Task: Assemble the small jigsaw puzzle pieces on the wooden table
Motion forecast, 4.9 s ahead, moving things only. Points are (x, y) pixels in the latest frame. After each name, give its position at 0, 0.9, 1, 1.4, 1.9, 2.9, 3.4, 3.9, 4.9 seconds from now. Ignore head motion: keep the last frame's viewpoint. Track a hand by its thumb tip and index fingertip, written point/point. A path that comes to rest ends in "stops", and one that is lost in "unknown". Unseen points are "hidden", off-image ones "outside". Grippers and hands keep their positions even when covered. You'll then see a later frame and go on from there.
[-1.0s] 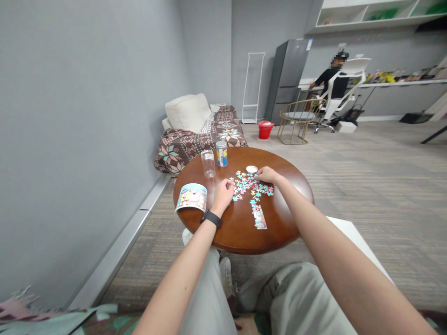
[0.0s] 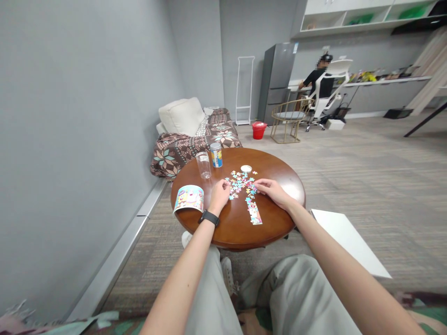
small colorful jigsaw piece: (254, 184) (251, 192) (251, 192) (251, 194) (251, 195) (251, 195) (263, 183) stops
left hand: (227, 187)/(230, 189) (239, 198)/(250, 202) (238, 199)/(250, 202) (239, 199)/(249, 204) (240, 199)/(249, 204) (240, 199)/(248, 204) (243, 199)/(249, 199) (257, 218)/(254, 201) (254, 207)/(254, 202)
right hand: (254, 186)/(253, 188) (251, 193)/(251, 194) (251, 194)/(251, 195) (251, 196)/(251, 198) (252, 198)/(252, 199) (254, 198)/(252, 200) (262, 182)/(262, 186) stops

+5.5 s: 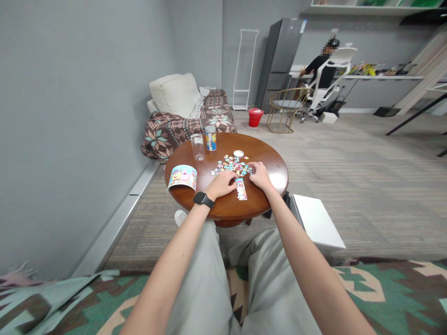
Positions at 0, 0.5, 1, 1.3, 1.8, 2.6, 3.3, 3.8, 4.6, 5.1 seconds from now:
left hand: (235, 183)/(238, 181) (230, 180)/(234, 179) (227, 177)/(230, 176) (227, 178)/(231, 177) (228, 179)/(233, 179) (228, 180)/(233, 179) (228, 179)/(233, 179) (228, 178)/(227, 176) (229, 180)/(232, 177) (221, 173)/(221, 173)

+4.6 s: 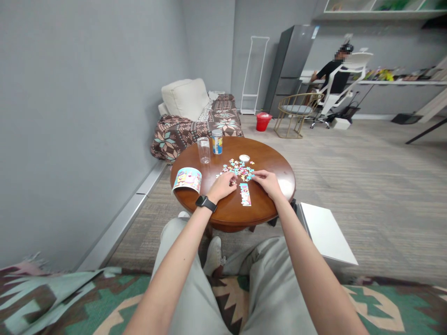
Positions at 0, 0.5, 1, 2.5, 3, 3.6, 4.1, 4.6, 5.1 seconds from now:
left hand: (233, 185)/(236, 181) (226, 177)/(226, 177) (233, 184)/(233, 182) (233, 177)/(234, 180) (232, 176)/(230, 182) (230, 176)/(226, 181) (235, 180)/(233, 181) (234, 179)/(231, 176) (231, 177)/(235, 178)

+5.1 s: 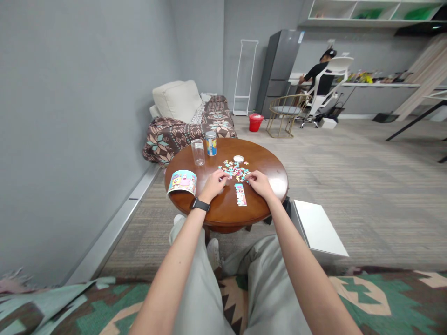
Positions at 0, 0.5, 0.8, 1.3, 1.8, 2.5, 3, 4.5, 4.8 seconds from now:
left hand: (226, 178)/(230, 179) (224, 182)/(228, 179) (226, 183)/(229, 178) (231, 184)/(225, 179) (227, 182)/(231, 179) (228, 182)/(226, 179) (226, 180)/(229, 178) (217, 179)/(221, 177) (217, 181)/(222, 177)
right hand: (251, 180)/(245, 180) (251, 180)/(246, 180) (251, 180)/(246, 180) (251, 180)/(246, 180) (250, 180)/(245, 179) (251, 180)/(245, 179) (251, 180)/(246, 179) (242, 181)/(240, 181) (242, 181)/(240, 181)

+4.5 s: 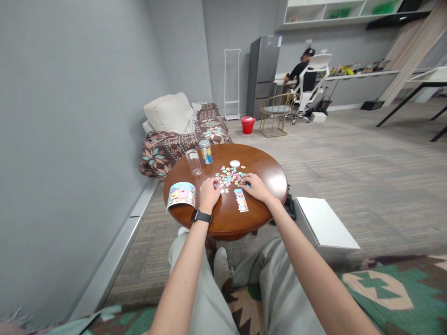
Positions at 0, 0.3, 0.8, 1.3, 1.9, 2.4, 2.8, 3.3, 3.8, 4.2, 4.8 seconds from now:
right hand: (241, 186)/(240, 186) (241, 185)/(239, 186) (248, 178)/(244, 178) (243, 186)/(239, 185) (243, 185)/(240, 186) (250, 187)/(241, 185) (252, 189)/(240, 185) (251, 184)/(243, 185) (249, 183)/(244, 184) stops

